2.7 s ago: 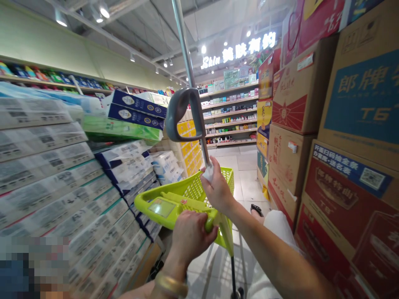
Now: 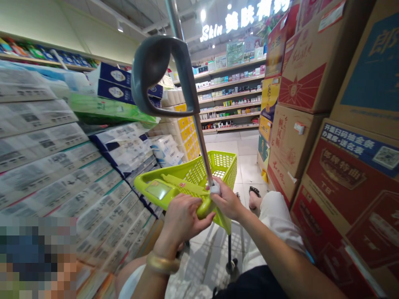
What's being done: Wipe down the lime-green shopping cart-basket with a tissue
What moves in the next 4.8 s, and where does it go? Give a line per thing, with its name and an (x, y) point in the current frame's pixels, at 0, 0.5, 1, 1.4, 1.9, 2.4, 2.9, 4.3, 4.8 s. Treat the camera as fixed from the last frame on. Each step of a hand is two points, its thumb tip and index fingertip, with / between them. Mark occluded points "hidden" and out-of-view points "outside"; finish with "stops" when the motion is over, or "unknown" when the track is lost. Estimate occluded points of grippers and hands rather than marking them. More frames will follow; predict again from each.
white tissue: (214, 188) (210, 197) (206, 197) (198, 201) (194, 204) (197, 203) hidden (206, 194) (198, 202)
left hand: (212, 213)/(198, 217) (197, 218)/(183, 225) (195, 208)/(192, 198) (191, 211)/(186, 201) (192, 212)/(191, 193) (195, 206)/(185, 207) (189, 208)/(188, 208) (193, 214)/(188, 201) (193, 212)/(188, 201)
right hand: (214, 196)/(206, 184) (215, 202)/(203, 194) (208, 201)/(199, 196) (203, 207)/(192, 193) (195, 217)/(189, 183) (190, 220)/(190, 184) (182, 210)/(176, 213) (209, 198)/(200, 186) (202, 208)/(192, 198)

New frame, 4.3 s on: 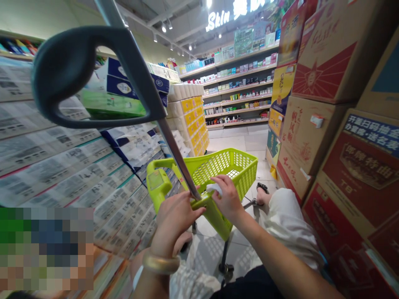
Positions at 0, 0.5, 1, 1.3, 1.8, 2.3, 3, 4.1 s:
white tissue: (214, 189) (206, 196) (206, 195) (202, 198) hidden hidden (206, 191) (211, 187)
right hand: (217, 193)/(208, 181) (210, 202)/(200, 193) (210, 201)/(201, 195) (204, 201)/(195, 197) (202, 192)/(198, 198) (201, 191)/(199, 196) (207, 188)/(203, 193) (211, 186)/(207, 191)

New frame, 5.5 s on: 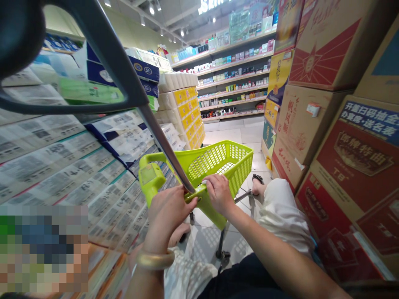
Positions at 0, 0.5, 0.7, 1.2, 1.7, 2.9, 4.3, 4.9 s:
white tissue: (204, 183) (202, 185) (199, 188) (200, 185) (202, 184) hidden (196, 189) (202, 183)
right hand: (206, 182)/(200, 184) (205, 185)/(198, 186) (202, 189)/(195, 188) (203, 185)/(197, 186) (204, 185)/(197, 186) (201, 189)/(194, 189) (199, 190)/(193, 190) (203, 184)/(198, 187)

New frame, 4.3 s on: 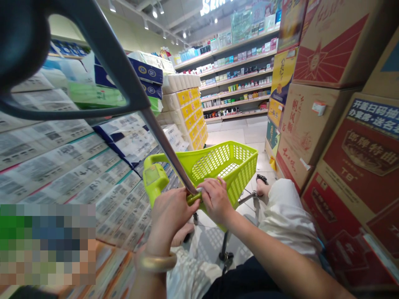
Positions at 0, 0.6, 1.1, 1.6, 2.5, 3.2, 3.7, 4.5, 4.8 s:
white tissue: (200, 189) (206, 183) (206, 183) (201, 188) (205, 186) hidden hidden hidden hidden
left hand: (197, 198)/(191, 196) (194, 200)/(188, 198) (193, 196)/(186, 196) (191, 193)/(184, 198) (187, 194)/(182, 199) (185, 196)/(181, 200) (184, 196)/(179, 201) (202, 201)/(205, 184) (206, 200)/(204, 187)
right hand: (203, 190)/(197, 190) (207, 184)/(202, 187) (207, 184)/(202, 187) (204, 187)/(199, 189) (208, 185)/(203, 187) (200, 187)/(198, 192) (203, 184)/(201, 191) (204, 185)/(203, 189) (217, 178)/(215, 184)

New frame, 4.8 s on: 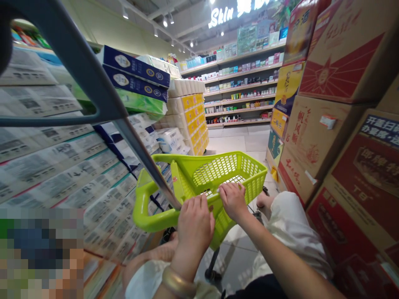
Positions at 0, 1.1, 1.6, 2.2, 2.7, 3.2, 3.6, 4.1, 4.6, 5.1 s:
white tissue: hidden (222, 190) (222, 189) (221, 189) (224, 188) (223, 188) (205, 194) hidden hidden hidden
left hand: (208, 212)/(206, 197) (201, 210)/(201, 201) (200, 209)/(200, 201) (201, 208)/(201, 199) (197, 206)/(200, 200) (195, 203)/(198, 199) (197, 203)/(200, 198) (197, 202)/(199, 198) (200, 202)/(201, 199) (201, 203)/(202, 200)
right hand: (220, 188)/(217, 194) (221, 189)/(219, 194) (222, 188)/(219, 193) (221, 188)/(219, 194) (223, 187)/(221, 194) (223, 188)/(221, 193) (208, 193)/(205, 198) (210, 192)/(208, 197) (213, 192)/(211, 197) (214, 193)/(212, 197)

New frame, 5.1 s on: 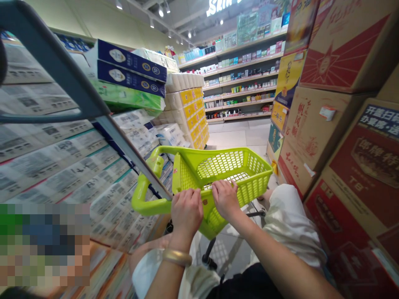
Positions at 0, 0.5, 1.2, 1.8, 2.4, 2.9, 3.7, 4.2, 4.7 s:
right hand: (213, 186)/(210, 190) (215, 186)/(213, 190) (205, 188)/(206, 194) (206, 187)/(207, 194) (203, 190)/(202, 193) (205, 190)/(204, 194) (211, 188)/(210, 193) (208, 190)/(207, 193) (204, 191)/(203, 195)

